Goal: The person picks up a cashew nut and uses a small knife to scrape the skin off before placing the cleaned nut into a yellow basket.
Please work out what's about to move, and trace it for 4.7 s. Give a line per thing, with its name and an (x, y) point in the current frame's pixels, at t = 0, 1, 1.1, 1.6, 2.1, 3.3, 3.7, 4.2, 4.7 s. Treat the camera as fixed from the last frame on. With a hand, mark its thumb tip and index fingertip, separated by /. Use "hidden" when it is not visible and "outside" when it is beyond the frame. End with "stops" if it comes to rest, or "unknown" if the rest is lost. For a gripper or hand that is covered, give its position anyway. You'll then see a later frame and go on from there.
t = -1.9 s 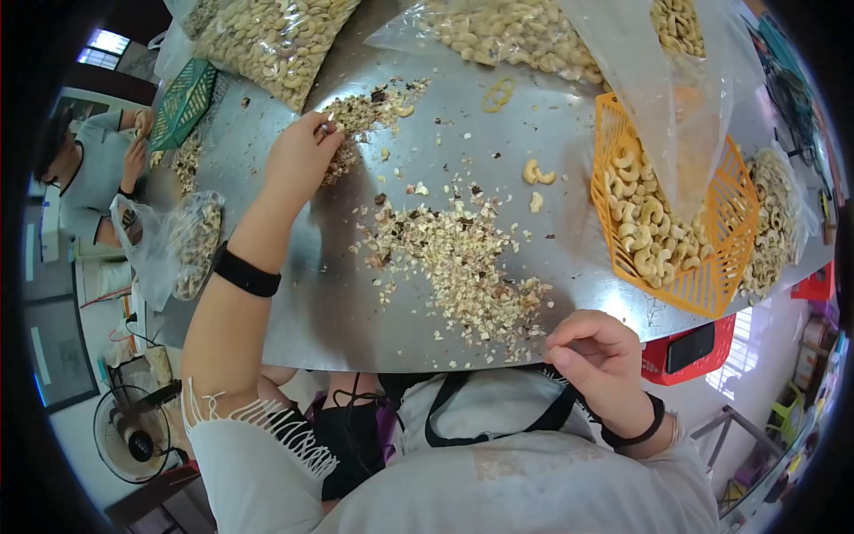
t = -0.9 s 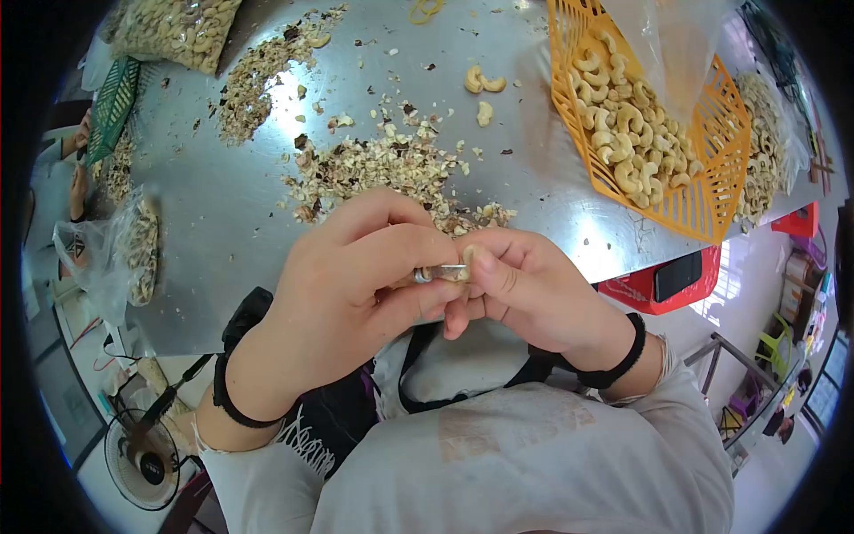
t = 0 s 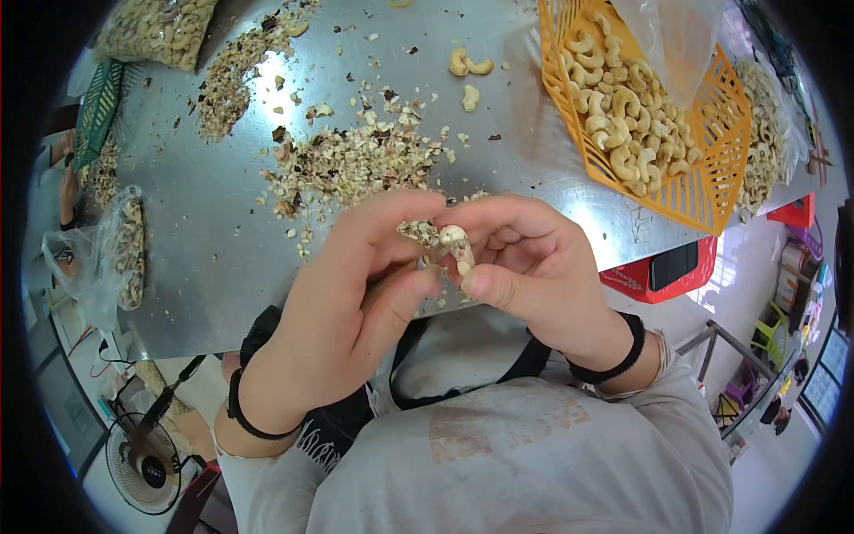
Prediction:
small wooden-handled knife: (423, 260) (439, 292) (436, 288) (421, 266) (432, 283) (421, 273) (427, 278) (422, 273) (418, 269)
cashew nut: (458, 250) (463, 281) (459, 283) (454, 257) (462, 270) (454, 255) stops
left hand: (419, 279)/(417, 195) (423, 305)/(458, 234) (420, 302)/(459, 235) (417, 281)/(439, 213) (427, 298)/(452, 229) (417, 289)/(435, 226) (421, 297)/(441, 231) (414, 287)/(428, 230) (412, 290)/(438, 233)
right hand: (472, 278)/(448, 220) (462, 320)/(461, 256) (457, 316)/(461, 254) (454, 293)/(448, 229) (464, 310)/(455, 250) (455, 293)/(451, 232) unknown

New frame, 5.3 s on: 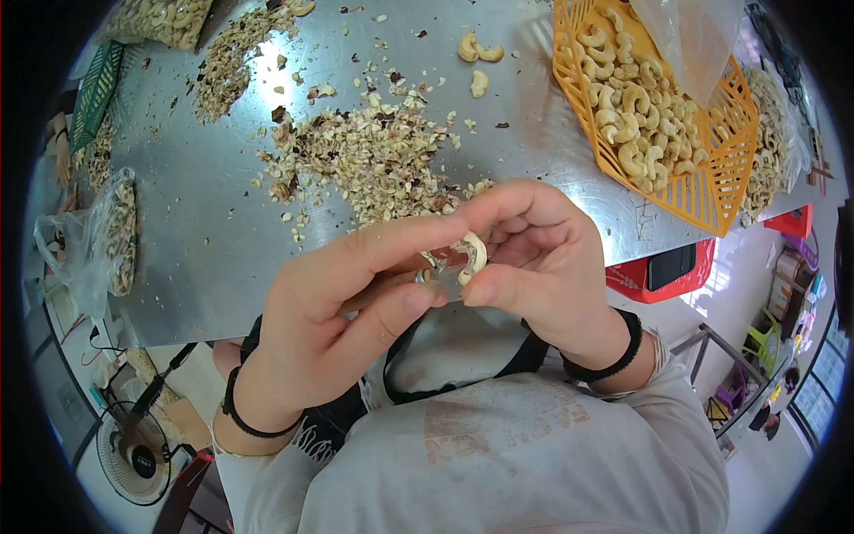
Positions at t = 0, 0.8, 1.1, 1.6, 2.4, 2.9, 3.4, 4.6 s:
small wooden-handled knife: (426, 275) (438, 305) (437, 309) (435, 314) hidden hidden hidden hidden
cashew nut: (474, 256) (480, 282) (475, 291) (476, 286) (463, 277) (455, 268) (457, 231) (444, 212)
left hand: (421, 295)/(444, 225) (430, 325)/(464, 253) (433, 314)/(472, 260) (430, 336)/(465, 254) (426, 312)/(463, 254) (415, 307)/(440, 245) (416, 265)/(443, 200) (399, 241)/(419, 185)
right hand: (464, 293)/(464, 221) (472, 319)/(464, 250) (465, 323)/(457, 253) (467, 324)/(463, 246) (458, 302)/(461, 238) (445, 295)/(453, 235) (448, 263)/(462, 198) (438, 247)/(447, 181)

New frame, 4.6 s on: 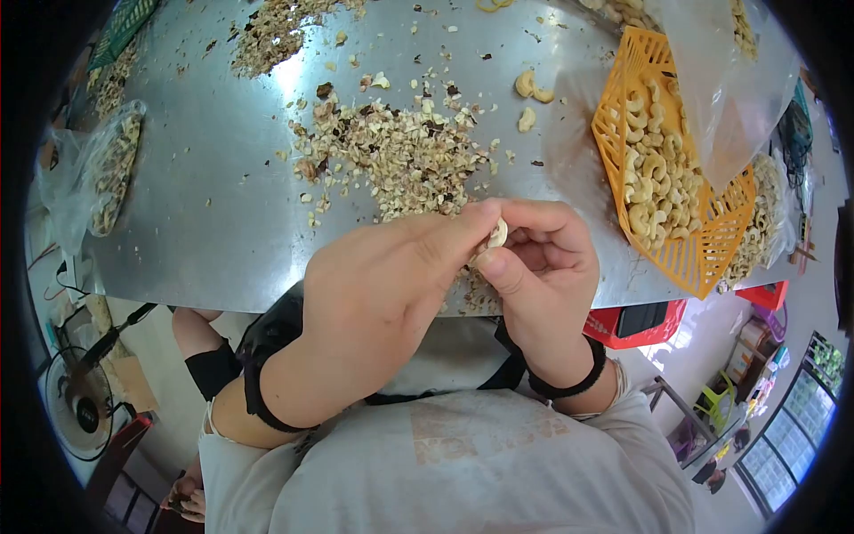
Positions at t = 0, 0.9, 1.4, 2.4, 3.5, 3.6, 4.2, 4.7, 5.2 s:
cashew nut: (496, 235) (486, 253) (484, 242) (485, 218) (475, 230) (474, 230) (465, 259) stops
left hand: (446, 252)/(483, 206) (446, 279)/(471, 224) (440, 270)/(460, 214) (448, 249)/(466, 200) (443, 247)/(462, 202) (443, 250)/(459, 202) (451, 247)/(456, 225) (448, 250)/(446, 233) (453, 260)/(447, 250)
right hand: (484, 266)/(504, 207) (473, 288)/(493, 232) (485, 277)/(492, 224) (486, 246)/(496, 202) (473, 263)/(480, 214) (471, 264)/(478, 215) (463, 279)/(469, 245) (464, 278)/(476, 249) (465, 284)/(473, 253)

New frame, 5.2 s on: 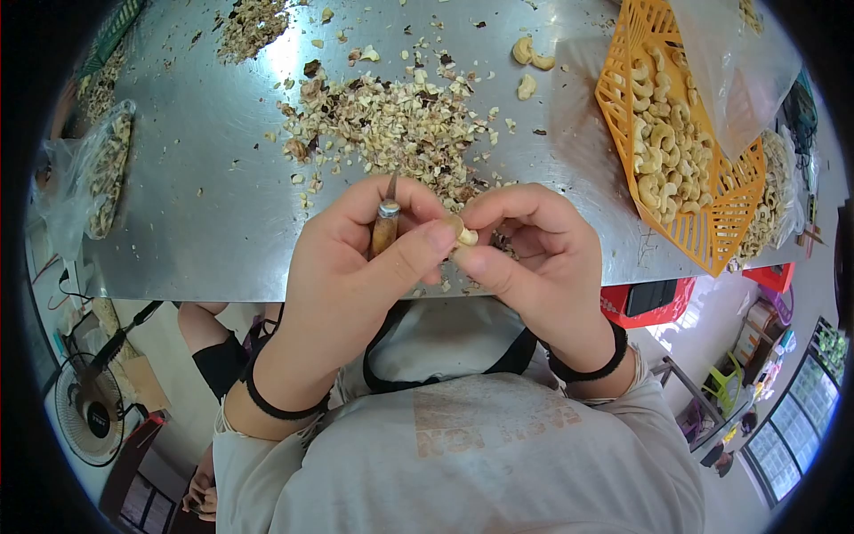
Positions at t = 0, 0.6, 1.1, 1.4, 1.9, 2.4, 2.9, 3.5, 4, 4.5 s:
small wooden-handled knife: (384, 231) (441, 236) (348, 451) (346, 282) (235, 117) (235, 117) (235, 117) (235, 117) (283, 173) (443, 243)
cashew nut: (463, 232) (471, 222) (478, 221) (483, 216) (479, 220) (482, 223) (481, 225) (482, 222) (485, 230) (478, 226)
left hand: (449, 233)/(443, 223) (452, 251)/(475, 192) (352, 518)/outside (347, 287)/(396, 252) outside unknown
right hand: (465, 260)/(472, 225) (496, 246)/(495, 218) (488, 247)/(497, 223) (497, 246)/(504, 219) (494, 247)/(501, 220) (494, 250)/(501, 223) (494, 250)/(501, 224) (497, 249)/(506, 223) (492, 259)/(507, 227) (484, 255)/(498, 219)

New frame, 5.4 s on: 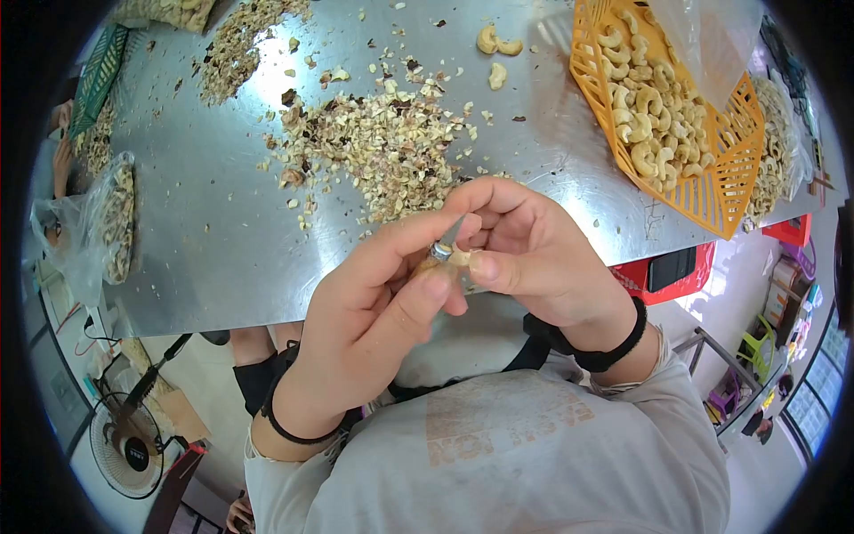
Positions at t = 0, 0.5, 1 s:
cashew nut: (459, 258) (468, 232) (477, 234)
right hand: (471, 264)/(456, 234) (473, 268)/(476, 200) (476, 273)/(486, 198)

